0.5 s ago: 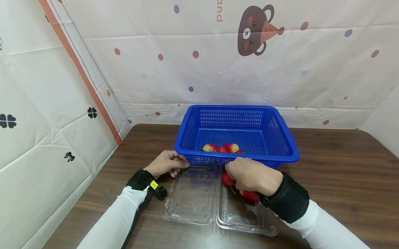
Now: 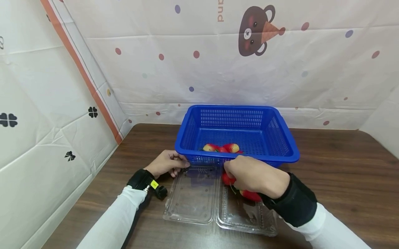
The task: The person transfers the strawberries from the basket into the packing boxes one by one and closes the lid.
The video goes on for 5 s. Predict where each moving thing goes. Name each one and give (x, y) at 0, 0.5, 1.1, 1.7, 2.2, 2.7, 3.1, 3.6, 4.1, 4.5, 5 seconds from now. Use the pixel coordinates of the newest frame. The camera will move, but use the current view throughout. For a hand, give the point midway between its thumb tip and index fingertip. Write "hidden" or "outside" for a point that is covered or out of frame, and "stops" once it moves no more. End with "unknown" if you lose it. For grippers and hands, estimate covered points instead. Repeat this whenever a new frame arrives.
right hand: (235, 185) (232, 174) (233, 152) (239, 146) (243, 148) (246, 149) (248, 150) (249, 152) (248, 155) stops

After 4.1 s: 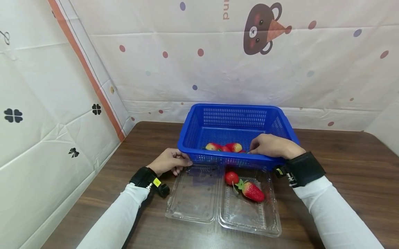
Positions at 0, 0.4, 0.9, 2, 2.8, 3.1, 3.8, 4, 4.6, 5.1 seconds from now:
right hand: (251, 155) (252, 155) (252, 155) (253, 155) (252, 153) (251, 151) (250, 148) (250, 148) (248, 147) (245, 148)

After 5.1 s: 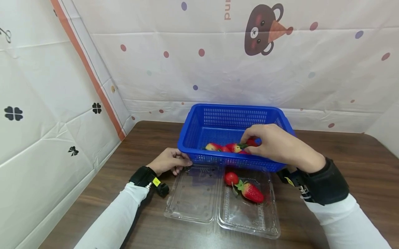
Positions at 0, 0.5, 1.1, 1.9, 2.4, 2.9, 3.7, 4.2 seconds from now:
red strawberry with dark green leaves: (251, 143) (246, 151) (243, 159) (237, 170) (234, 176) (233, 178) (232, 185) (232, 185)
right hand: (245, 149) (240, 159) (237, 168) (232, 180) (230, 186) (229, 189) (229, 195) (229, 196)

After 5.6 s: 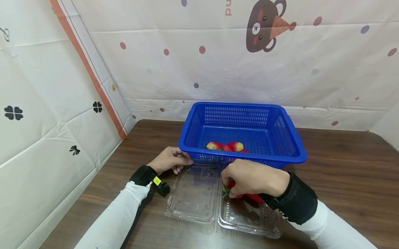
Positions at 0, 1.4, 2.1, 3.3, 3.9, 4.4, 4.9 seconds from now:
red strawberry with dark green leaves: (236, 190) (239, 197) stops
right hand: (231, 197) (232, 196) (232, 195) (229, 186) (226, 170) (232, 154) (241, 148)

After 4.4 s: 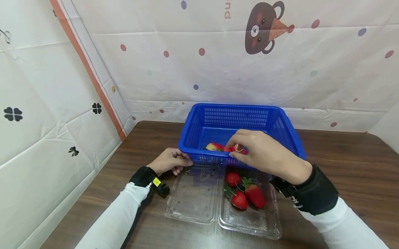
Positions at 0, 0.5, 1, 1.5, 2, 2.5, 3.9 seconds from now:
right hand: (231, 155) (240, 149) (246, 150) (246, 151) (244, 153) stops

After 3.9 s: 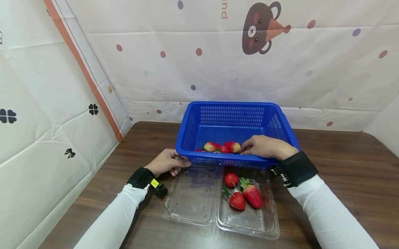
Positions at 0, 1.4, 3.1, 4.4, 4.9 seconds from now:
right hand: (242, 155) (245, 157) (244, 144) (244, 155) (242, 154)

